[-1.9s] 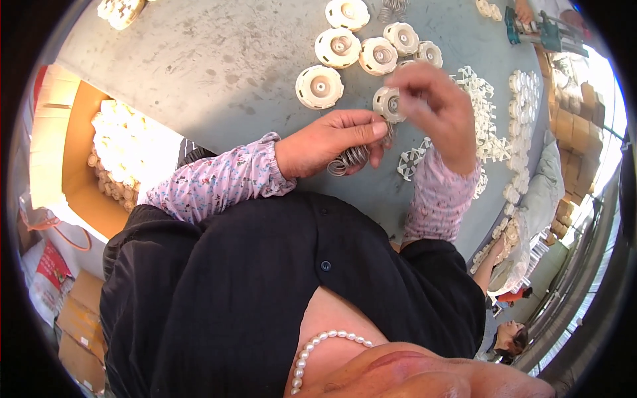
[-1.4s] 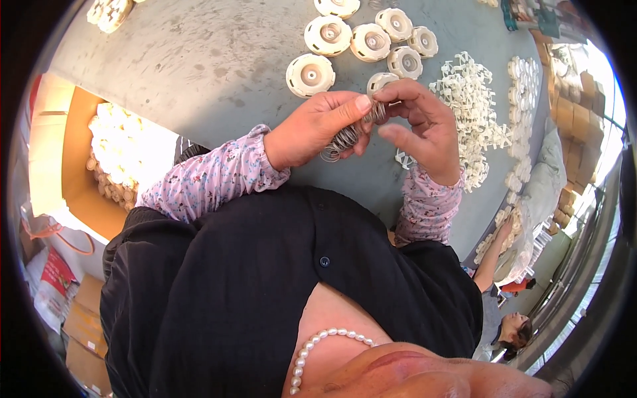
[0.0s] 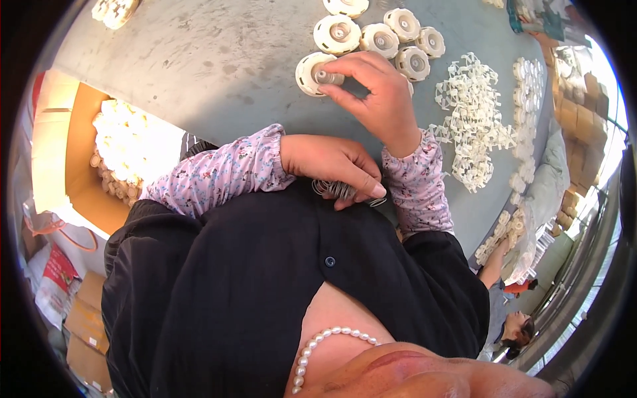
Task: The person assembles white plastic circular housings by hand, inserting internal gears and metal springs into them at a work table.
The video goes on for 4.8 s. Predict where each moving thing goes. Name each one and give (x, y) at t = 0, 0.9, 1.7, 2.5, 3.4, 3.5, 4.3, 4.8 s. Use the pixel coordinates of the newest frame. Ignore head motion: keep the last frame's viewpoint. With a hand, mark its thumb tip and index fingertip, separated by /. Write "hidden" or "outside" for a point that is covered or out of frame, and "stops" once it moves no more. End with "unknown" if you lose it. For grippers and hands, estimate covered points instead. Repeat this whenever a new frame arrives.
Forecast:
bunch of metal springs: (340, 189) (346, 180) (344, 143) (373, 116) (368, 123) (373, 110) (354, 142) (342, 160)
metal coil spring: hidden (354, 29) (335, 30) stops
metal coil spring: hidden hidden hidden hidden hidden hidden (423, 95) (426, 33)
left hand: (385, 196)/(353, 205) (390, 177)/(370, 192) (363, 82)/(386, 129) (381, 136)/(387, 103) (379, 120)/(394, 115) (377, 117)/(392, 103) (381, 125)/(388, 133) (371, 151)/(380, 162)
right hand: (329, 87)/(330, 71) (351, 26)/(352, 13) (392, 82)/(392, 56) (385, 143)/(391, 118) (432, 49)/(438, 42) (416, 82)/(415, 75) (427, 98)/(429, 82) (416, 33)/(423, 28)

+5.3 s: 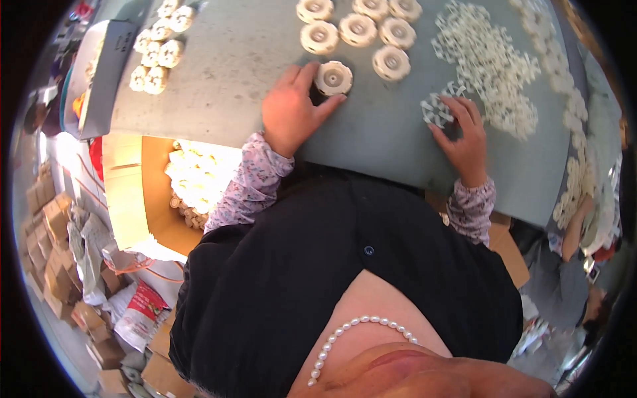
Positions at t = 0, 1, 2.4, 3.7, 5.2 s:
white round housing: (333, 79) (359, 121) (242, 44) stops
white round housing: (320, 37) (320, 37) (320, 37) (320, 37) (368, 96)
white round housing: (391, 63) (391, 63) (391, 63) (383, 98) (363, 148)
metal coil spring: (333, 79) (360, 121) hidden hidden hidden
metal coil spring: (320, 37) (320, 37) (320, 37) (320, 37) (369, 96)
white spoked plastic insert: (437, 110) (425, 114) (242, 43) stops
white spoked plastic insert: hidden hidden (437, 89) (387, 96) (363, 148)
left hand: (339, 101)/(322, 70) (356, 138)/(353, 98) (354, 94)/(330, 50) (377, 107)/(373, 81) (370, 118)/(361, 79)
right hand: (433, 125)/(442, 99) (425, 132)/(428, 99) (437, 107)/(442, 99) (388, 118)/(387, 87) (419, 114)/(419, 81)

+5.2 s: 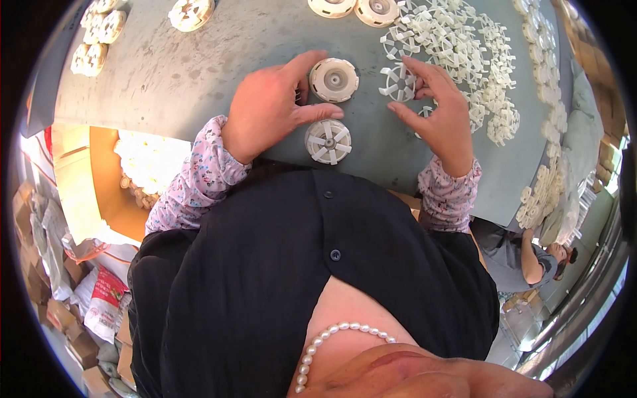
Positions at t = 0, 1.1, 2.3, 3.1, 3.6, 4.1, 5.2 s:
white round housing: (333, 81) (225, 17) stops
white round housing: (331, 5) (331, 5) (327, 83) (322, 78) (299, 58) (256, 31) (256, 31)
white round housing: (378, 9) (378, 9) (378, 9) (378, 9) (378, 9) (385, 9) (333, 73)
white spoked plastic insert: (398, 82) (225, 15) stops
white spoked plastic insert: hidden (418, 32) (390, 71) (322, 78) (299, 57) (256, 29) (256, 29)
white spoked plastic insert: hidden hidden (374, 92) (382, 86) (386, 83) (361, 95) (389, 66)
left hand: (333, 106)/(328, 58) (305, 30)/outside (324, 110)/(323, 57) (312, 82)/(319, 52) (303, 86)/(288, 32) (380, 30)/(363, 2) (334, 93)/(330, 50)
right hand: (393, 106)/(400, 68) (419, 60)/(420, 52) (388, 94)/(393, 56) (326, 102)/(329, 58) (384, 99)/(385, 62) (370, 111)/(367, 72) (388, 86)/(395, 46)

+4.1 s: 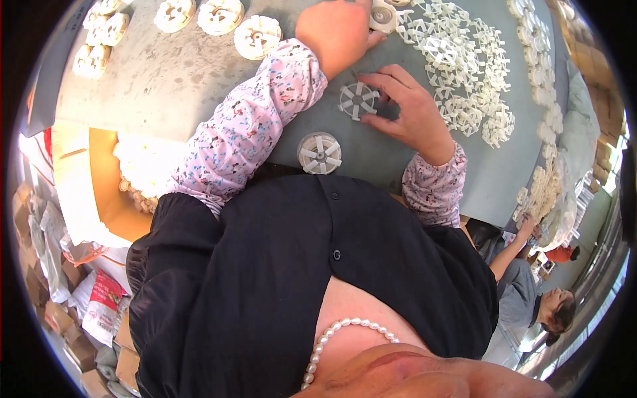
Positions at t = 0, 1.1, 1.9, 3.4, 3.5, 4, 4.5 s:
white round housing: outside outside outside (341, 76) (347, 78) (351, 91) (356, 92)
white round housing: (382, 17) (332, 79) (342, 92) hidden hidden hidden hidden
white spoked plastic insert: (358, 100) (385, 72) (343, 93) hidden hidden hidden hidden
white spoked plastic insert: hidden hidden (397, 32) (400, 26) (407, 30) (396, 49) (365, 81)
left hand: (377, 38)/(361, 10) (333, 98)/(329, 57) (308, 173)/(339, 136) (328, 102)/(319, 61) (327, 104)/(318, 62) (326, 119)/(316, 77) (322, 108)/(311, 73)
right hand: (368, 116)/(365, 78) (384, 92)/(391, 53) (351, 123)/(348, 64) (399, 42)/(408, 34) (397, 47)/(405, 37) (399, 53)/(408, 44) (364, 101)/(359, 57)

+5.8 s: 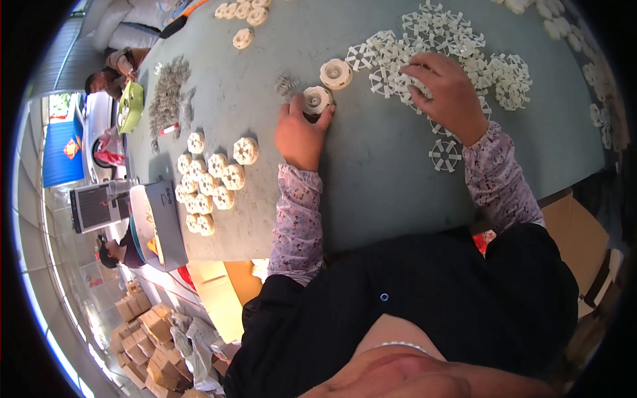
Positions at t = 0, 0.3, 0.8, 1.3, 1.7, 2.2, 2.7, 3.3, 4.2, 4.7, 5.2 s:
white round housing: (317, 100) (355, 161) (359, 165) (356, 164) (311, 162) (263, 150) stops
white round housing: (335, 74) (335, 74) (335, 74) (335, 74) (335, 74) (336, 72) (357, 161) (357, 163) (358, 164) (358, 164) (358, 174)
white spoked plastic insert: (410, 86) (400, 89) (384, 141) (356, 164) (311, 161) (263, 149) stops
white spoked plastic insert: hidden hidden hidden hidden hidden (396, 100) (400, 125) (393, 138) stops
white spoked plastic insert: hidden hidden hidden hidden hidden hidden hidden (397, 115) (374, 136) (353, 165) (355, 169)
left hand: (325, 105)/(297, 97) (364, 177)/(339, 148) (366, 186)/(342, 157) (358, 173)/(342, 151) (326, 177)/(294, 156) (348, 87)/(322, 67) (364, 183)/(346, 151) (364, 183)/(343, 153) (365, 183)/(342, 156) (359, 174)/(345, 154) (365, 186)/(344, 153)
right hand: (412, 92)/(405, 64) (406, 107)/(388, 78) (401, 150)/(377, 122) (379, 171)/(349, 153) (388, 111)/(373, 91) (406, 112)/(388, 89) (407, 135)/(392, 107) (411, 123)/(399, 99) (398, 155)/(382, 116) (379, 178)/(352, 146) (377, 186)/(353, 150)

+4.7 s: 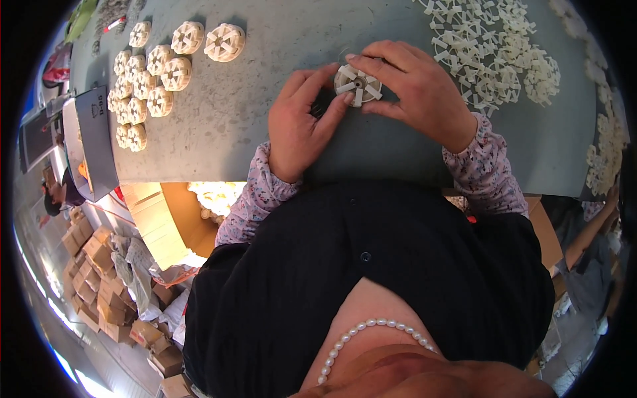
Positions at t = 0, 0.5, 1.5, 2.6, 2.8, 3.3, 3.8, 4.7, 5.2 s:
white round housing: (357, 85) (356, 98) (338, 102) (182, 53) (165, 39) stops
bunch of metal springs: hidden hidden hidden hidden hidden outside (242, 12) (195, 8) (210, 9)
white spoked plastic insert: (357, 85) (358, 90) (338, 103) (180, 53) (163, 39) stops
white round housing: hidden hidden hidden hidden hidden outside outside (225, 18) (224, 55)
white round housing: hidden hidden hidden hidden hidden hidden hidden outside (253, 32)
white round housing: hidden hidden hidden hidden hidden hidden hidden outside (284, 23)
left hand: (348, 97)/(337, 68) (353, 114)/(340, 65) (358, 116)/(334, 68) (244, 27)/(234, 6) (214, 15)/(206, 4) outside outside (174, 5)/outside (193, 0)/outside
right hand: (372, 108)/(353, 60) (366, 118)/(352, 66) (342, 158)/(341, 79) (414, 47)/(404, 23) (424, 35)/(421, 11) outside unknown

